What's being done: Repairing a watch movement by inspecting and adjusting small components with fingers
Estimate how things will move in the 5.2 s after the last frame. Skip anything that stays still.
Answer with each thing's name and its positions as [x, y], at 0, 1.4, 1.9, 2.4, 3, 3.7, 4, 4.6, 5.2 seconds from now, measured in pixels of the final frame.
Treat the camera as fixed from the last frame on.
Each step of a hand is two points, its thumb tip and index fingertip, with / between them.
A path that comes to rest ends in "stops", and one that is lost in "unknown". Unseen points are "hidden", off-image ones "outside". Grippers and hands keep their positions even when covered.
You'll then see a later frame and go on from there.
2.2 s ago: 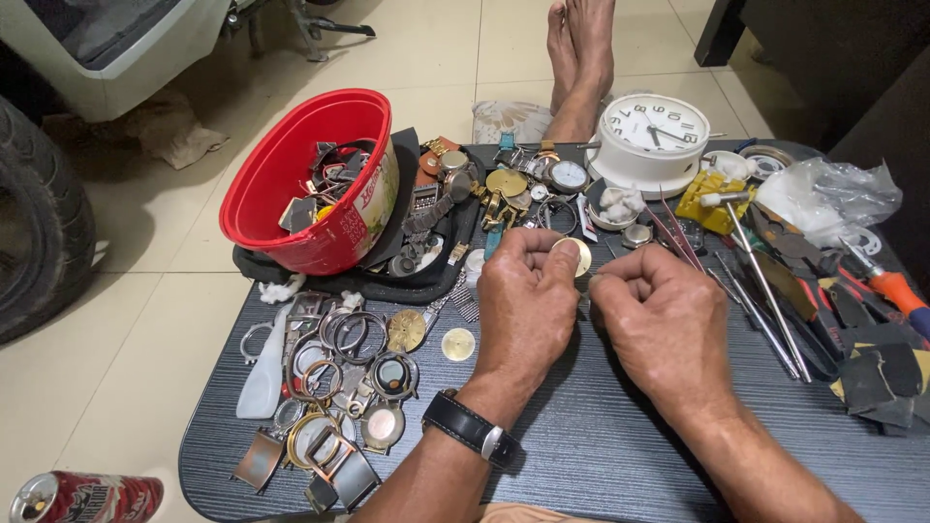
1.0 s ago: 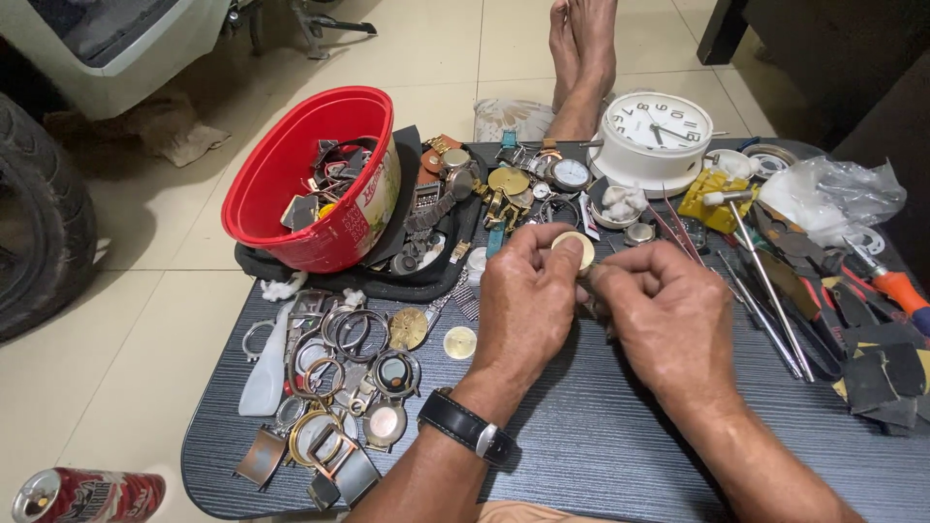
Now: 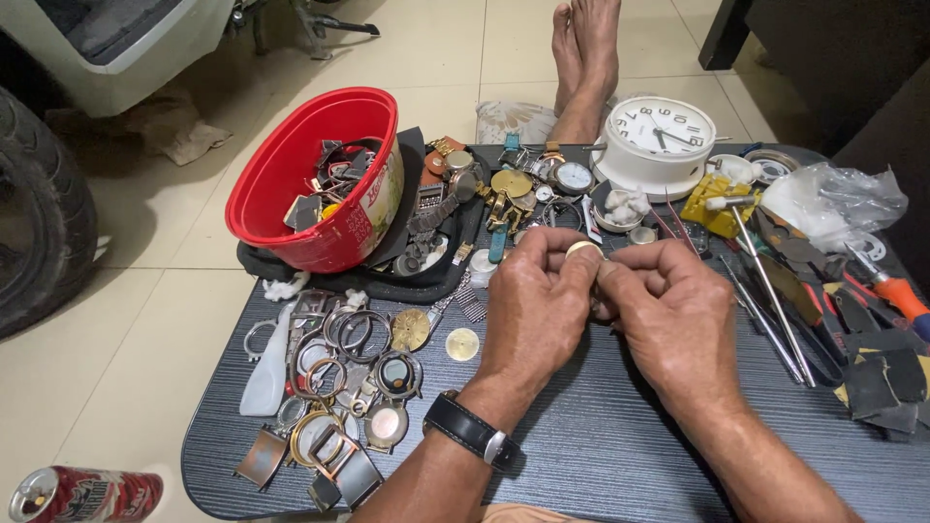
left hand: [577, 255]/[580, 245] [571, 247]/[565, 248] [575, 248]/[568, 248] [578, 254]/[585, 245] [559, 247]/[566, 239] [563, 245]/[565, 239] [578, 252]/[578, 238] [570, 249]/[569, 235] [568, 248]/[569, 236]
right hand: [604, 272]/[609, 264] [603, 288]/[602, 283] [609, 276]/[608, 268] [613, 266]/[625, 259] [603, 294]/[601, 287] [605, 289]/[604, 281] [601, 275]/[604, 267] [609, 285]/[606, 279] [612, 289]/[610, 281]

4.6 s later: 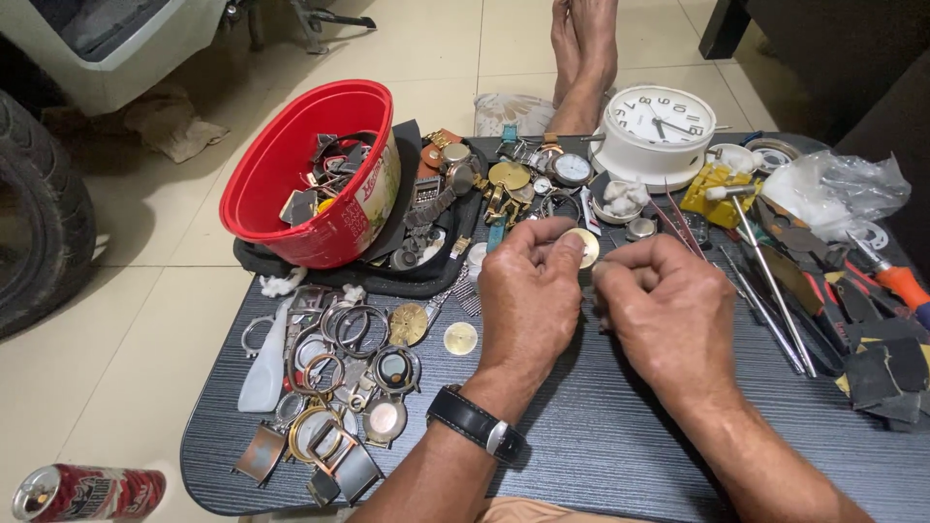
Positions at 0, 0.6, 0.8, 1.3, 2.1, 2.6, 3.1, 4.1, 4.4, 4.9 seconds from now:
left hand: [567, 240]/[567, 226] [565, 240]/[566, 227] [568, 242]/[567, 228] [570, 244]/[574, 231] [575, 253]/[592, 242] [572, 241]/[568, 233] [570, 239]/[578, 238] [575, 250]/[583, 248] stops

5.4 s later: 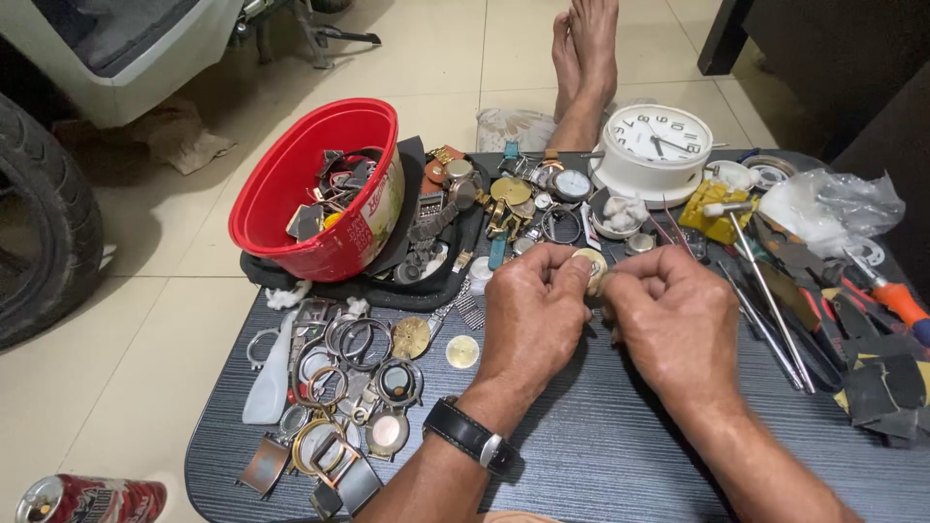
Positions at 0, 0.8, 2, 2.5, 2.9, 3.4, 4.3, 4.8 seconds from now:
right hand: [616, 289]/[613, 282] [611, 296]/[607, 290] [617, 286]/[611, 277] [615, 285]/[612, 277] [614, 298]/[610, 290] [632, 272]/[633, 257] [614, 291]/[612, 290] [611, 294]/[607, 292]

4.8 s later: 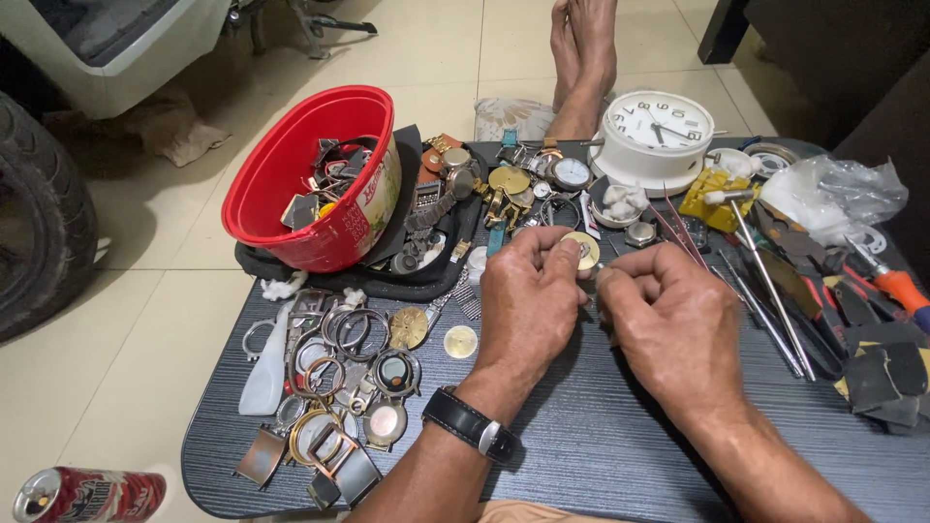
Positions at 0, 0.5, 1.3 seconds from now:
round gold watch movement with dial: [580, 251] [582, 250] [599, 258]
left hand: [566, 248]/[572, 240] [566, 249]/[576, 241] [604, 259]/[601, 261]
right hand: [608, 283]/[605, 281] [612, 268]/[613, 261] [619, 264]/[624, 244]

